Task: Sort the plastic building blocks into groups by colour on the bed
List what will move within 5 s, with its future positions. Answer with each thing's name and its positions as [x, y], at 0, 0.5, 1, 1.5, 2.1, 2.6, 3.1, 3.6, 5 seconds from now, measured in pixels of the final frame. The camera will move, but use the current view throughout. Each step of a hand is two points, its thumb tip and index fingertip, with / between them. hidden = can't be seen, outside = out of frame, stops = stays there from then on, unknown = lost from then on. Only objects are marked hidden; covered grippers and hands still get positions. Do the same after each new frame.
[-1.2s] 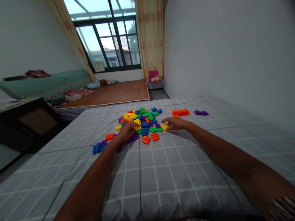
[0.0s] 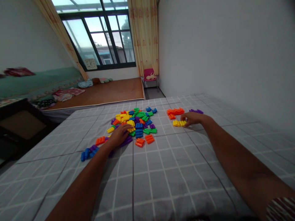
yellow building block: [183, 123] [180, 132] [180, 132] [179, 130] hidden hidden hidden [180, 129] [180, 129]
yellow building block: hidden hidden hidden hidden hidden [130, 125] [128, 127] [167, 110] [184, 124]
left hand: [129, 132]/[133, 128] [129, 132]/[133, 128] [129, 132]/[133, 128] [129, 132]/[133, 128] [127, 133]/[131, 129] [121, 129]/[122, 126] [123, 127]/[125, 125] [133, 130]/[135, 128] [110, 126]/[113, 123]
right hand: [186, 127]/[183, 122] [178, 127]/[179, 124] [179, 127]/[179, 123] [185, 134]/[182, 129] [164, 131]/[166, 129] [132, 124]/[126, 124] [129, 123]/[125, 121] [167, 114]/[165, 110] [170, 116]/[169, 116]

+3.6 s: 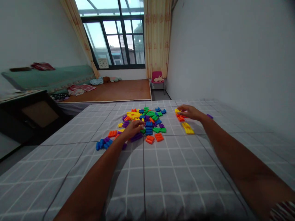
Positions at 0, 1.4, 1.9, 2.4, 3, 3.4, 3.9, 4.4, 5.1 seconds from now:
yellow building block: [177, 111] [193, 126] stops
yellow building block: hidden hidden [135, 118] [144, 120] [188, 121] [195, 122] [192, 124] stops
left hand: [144, 127]/[146, 126] [122, 121]/[124, 119] [126, 129]/[125, 124] [126, 127]/[123, 126] [126, 126]/[123, 125] [126, 126]/[123, 126] [126, 125]/[122, 126] [131, 126]/[132, 123] [126, 126]/[126, 128]
right hand: [178, 115]/[175, 111] [180, 117]/[179, 117] [137, 117]/[135, 115] [142, 120]/[145, 118] [188, 119]/[188, 117] [195, 121]/[196, 120] [194, 121]/[195, 122] [159, 119]/[157, 119] [145, 117]/[146, 118]

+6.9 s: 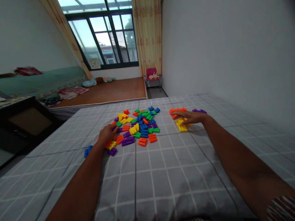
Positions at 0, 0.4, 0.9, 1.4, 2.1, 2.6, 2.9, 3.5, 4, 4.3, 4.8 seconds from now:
yellow building block: [186, 121] [186, 121] [186, 121] [188, 122] [189, 126] [191, 128] stops
yellow building block: hidden hidden hidden hidden hidden [136, 128] [136, 128] [137, 125] [136, 126] [134, 125] [132, 122]
left hand: [118, 128]/[118, 128] [118, 128]/[118, 128] [118, 128]/[118, 128] [118, 128]/[118, 128] [118, 128]/[118, 128] [118, 129]/[119, 130] [106, 128]/[111, 124] [113, 126]/[117, 124] [110, 127]/[114, 124] [124, 128]/[126, 125] [135, 123]/[134, 127]
right hand: [181, 125]/[171, 115] [181, 124]/[174, 119] [183, 120]/[179, 116] [189, 127]/[185, 123] [191, 132]/[186, 125] [167, 123]/[167, 123] [143, 120]/[142, 121] [140, 126]/[132, 124] [136, 122]/[137, 121] [134, 124]/[133, 121] [134, 128]/[128, 120]

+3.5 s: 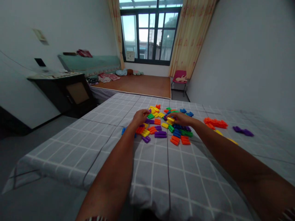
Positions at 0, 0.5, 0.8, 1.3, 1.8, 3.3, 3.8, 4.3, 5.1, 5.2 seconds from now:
yellow building block: [171, 120] [171, 122] [168, 119] [173, 117] [228, 131] hidden hidden hidden [226, 136] [226, 136]
green building block: hidden hidden hidden hidden hidden hidden [178, 116] [171, 111] [177, 119] [178, 121]
left hand: [147, 115]/[150, 114] [144, 114]/[147, 113] [157, 119]/[159, 117] [174, 118]/[170, 122] [179, 128]/[177, 128] [155, 121]/[156, 120] [150, 118]/[152, 116] [155, 118]/[158, 116] [178, 120]/[172, 118] [179, 122]/[173, 119]
right hand: [173, 123]/[165, 118] [171, 118]/[170, 117] [167, 119]/[166, 116] [172, 122]/[168, 114] [229, 134]/[224, 128] [183, 124]/[182, 123] [179, 114]/[177, 113] [172, 111]/[172, 114] [174, 124]/[172, 114] [176, 125]/[173, 115]

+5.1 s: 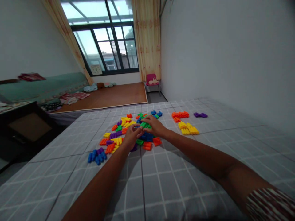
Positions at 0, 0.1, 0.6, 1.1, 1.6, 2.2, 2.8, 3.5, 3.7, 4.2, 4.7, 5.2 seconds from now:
green building block: [145, 125] [146, 126] [197, 115] [198, 123] stops
green building block: hidden hidden hidden hidden hidden hidden hidden [150, 127] [155, 123] [204, 121] [201, 120] [201, 121]
left hand: [143, 127]/[140, 126] [145, 128]/[141, 127] [147, 131]/[146, 131] [144, 128]/[142, 128] [141, 128]/[140, 127] [143, 128]/[141, 129] [142, 129]/[144, 129] [141, 134]/[145, 131] stops
right hand: [144, 131]/[140, 122] [145, 131]/[141, 123] [197, 118]/[192, 114] [202, 124]/[196, 120] [207, 117]/[207, 114] [204, 115]/[204, 113] [178, 114]/[175, 112] [150, 130]/[146, 128] [157, 126]/[151, 121] [204, 121]/[200, 116] [201, 126]/[194, 120] [197, 122]/[195, 119]

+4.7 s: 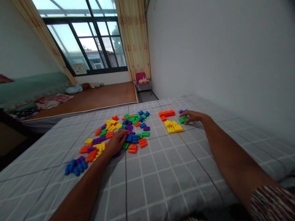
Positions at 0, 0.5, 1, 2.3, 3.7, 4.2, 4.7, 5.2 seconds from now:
green building block: hidden hidden [137, 119] [130, 120] [153, 110] [190, 112] [192, 115] [188, 126]
left hand: [126, 136]/[130, 133] [126, 136]/[130, 133] [118, 135]/[119, 131] [126, 134]/[125, 127] [112, 135]/[115, 133] stops
right hand: [186, 124]/[180, 118] [182, 120]/[180, 117] [144, 121]/[142, 119] [128, 117]/[132, 117] [154, 111]/[152, 109] [192, 111]/[192, 110] [193, 114]/[192, 113] [187, 124]/[190, 122]

